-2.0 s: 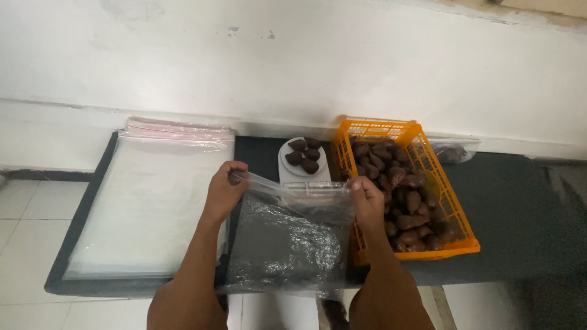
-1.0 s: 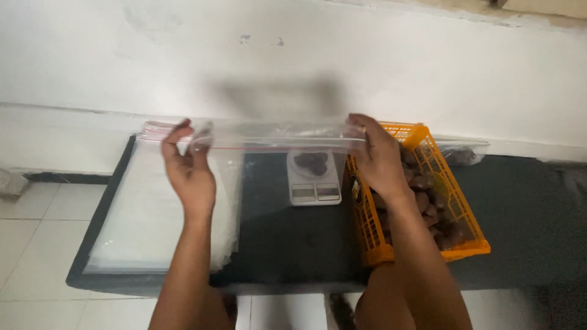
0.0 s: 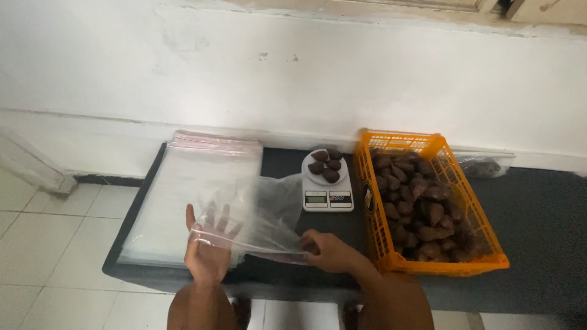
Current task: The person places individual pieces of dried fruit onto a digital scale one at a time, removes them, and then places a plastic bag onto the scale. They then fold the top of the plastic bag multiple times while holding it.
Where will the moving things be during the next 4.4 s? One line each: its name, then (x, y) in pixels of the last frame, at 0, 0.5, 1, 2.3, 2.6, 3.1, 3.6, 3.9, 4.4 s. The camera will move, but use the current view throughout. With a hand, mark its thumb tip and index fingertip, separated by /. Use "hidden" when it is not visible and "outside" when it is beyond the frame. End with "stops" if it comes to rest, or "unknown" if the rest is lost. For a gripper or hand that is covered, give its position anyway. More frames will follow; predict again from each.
clear plastic zip bag: (252, 218) (242, 219) (246, 203) (265, 188) (270, 188) (287, 189) (279, 195) (280, 196) (278, 203)
left hand: (197, 231)/(190, 207) (167, 261)/(193, 190) (193, 233)/(185, 220) (216, 221)/(209, 217) (221, 218)/(218, 214) (235, 216)/(244, 216) (227, 216)/(220, 231) (233, 214)/(240, 211) (232, 218)/(236, 218)
right hand: (304, 257)/(301, 247) (284, 252)/(292, 213) (292, 237)/(295, 230) (325, 202)/(327, 194) (333, 201)/(331, 193) (332, 196)/(327, 195) (336, 202)/(344, 210) (331, 198)/(328, 202) (334, 193)/(332, 205)

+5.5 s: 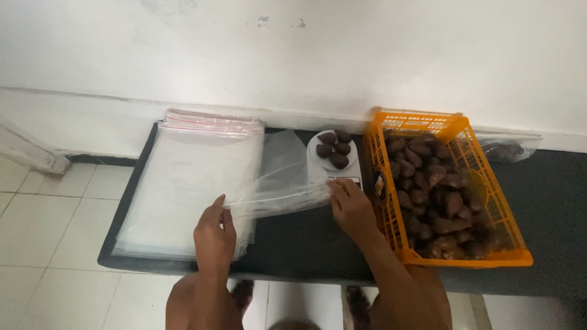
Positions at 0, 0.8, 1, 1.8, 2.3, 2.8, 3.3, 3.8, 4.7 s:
clear plastic zip bag: (273, 182) (281, 183) (281, 182) (276, 183) (277, 185) (277, 189) (265, 193) (257, 209) (245, 185)
left hand: (224, 211)/(222, 196) (232, 214)/(231, 196) (230, 215)/(228, 199) (227, 212)/(223, 203) (231, 225)/(226, 203) (236, 227)/(224, 196) (217, 235)/(207, 193) (202, 204)/(179, 203) (231, 192)/(217, 172)
right hand: (332, 192)/(327, 179) (349, 189)/(348, 188) (340, 192)/(342, 185) (341, 191)/(340, 186) (345, 192)/(338, 184) (345, 210)/(327, 189) (321, 194)/(317, 175) (322, 213)/(309, 200) (295, 210)/(293, 190)

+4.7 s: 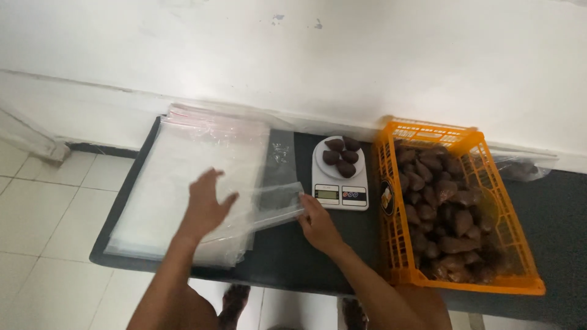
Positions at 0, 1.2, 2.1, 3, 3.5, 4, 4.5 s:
clear plastic zip bag: (249, 188) (247, 183) (253, 178) (257, 171) (290, 185) (297, 191) (293, 180)
left hand: (235, 195)/(222, 173) (191, 220)/(193, 218) (193, 208)/(194, 212) (199, 202)/(192, 203) (228, 204)/(223, 198) (232, 206)/(230, 205) (230, 199)/(224, 189)
right hand: (300, 217)/(298, 196) (307, 216)/(307, 214) (318, 203)/(317, 199) (323, 199)/(325, 193) (348, 191)/(350, 186) (361, 191)/(362, 198) (361, 191)/(359, 183)

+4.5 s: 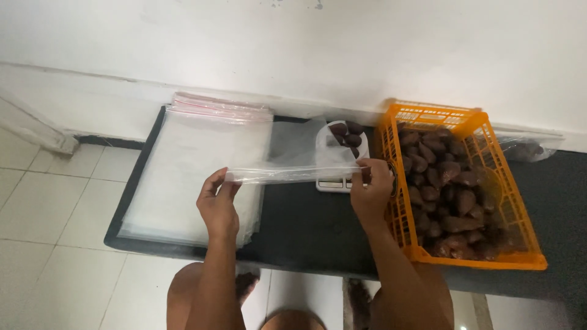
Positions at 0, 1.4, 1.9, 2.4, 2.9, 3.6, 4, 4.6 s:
clear plastic zip bag: (293, 160) (301, 162) (298, 161) (294, 161) (296, 161) (302, 160) (302, 160) (311, 157)
left hand: (232, 180)/(226, 170) (239, 179)/(234, 169) (236, 174)/(233, 165) (228, 176)/(225, 169) (227, 173)/(225, 169) (244, 177)/(237, 160) (242, 171)/(236, 161) (251, 175)/(248, 163)
right hand: (361, 170)/(358, 162) (373, 171)/(370, 164) (364, 170)/(365, 162) (359, 169)/(360, 165) (357, 171)/(362, 168) (365, 172)/(368, 166) (366, 170)/(370, 164) (376, 171)/(379, 162)

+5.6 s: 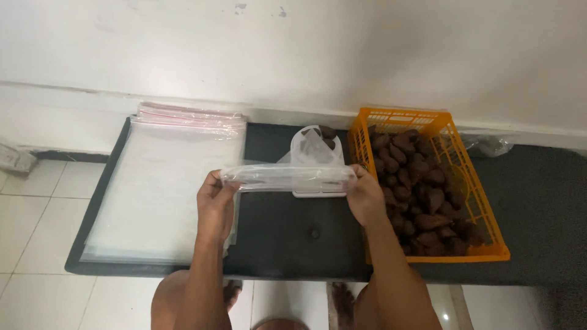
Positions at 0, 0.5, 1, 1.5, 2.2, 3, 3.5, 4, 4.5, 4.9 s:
clear plastic zip bag: (292, 172) (279, 170) (283, 168) (299, 179) (287, 184) (283, 174) (262, 175) (286, 177) stops
left hand: (241, 182)/(233, 177) (218, 187)/(211, 175) (217, 182)/(215, 175) (243, 191)/(239, 193) (224, 190)/(220, 192) (229, 184)/(226, 175) (202, 181)/(202, 172) (229, 182)/(229, 169) (228, 185)/(224, 170) (226, 181)/(223, 170)
right hand: (344, 179)/(347, 176) (340, 175)/(338, 165) (342, 177)/(347, 164) (351, 173)/(352, 170) (352, 170)/(354, 185) (344, 177)/(342, 165) (324, 181)/(318, 178) (348, 186)/(345, 173) (347, 182)/(344, 171) (348, 184)/(349, 177)

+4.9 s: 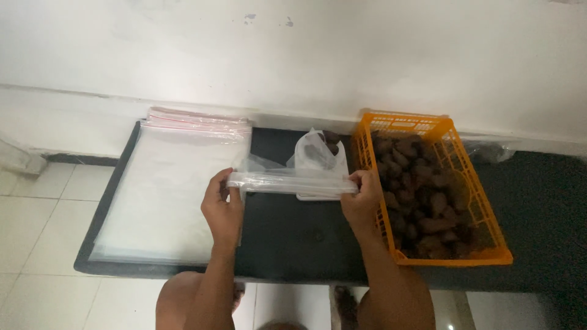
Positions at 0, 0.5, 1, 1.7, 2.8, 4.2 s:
clear plastic zip bag: (294, 178) (293, 171) (302, 184) (298, 181) (294, 180) (302, 188)
left hand: (233, 183)/(230, 171) (234, 182)/(229, 175) (245, 185)/(247, 190) (250, 187)/(246, 179) (236, 186)/(232, 172) (250, 189)/(250, 189)
right hand: (352, 188)/(353, 180) (349, 178)/(353, 168) (357, 174)/(356, 172) (354, 188)/(355, 178) (354, 187)/(351, 169) (359, 180)/(358, 182)

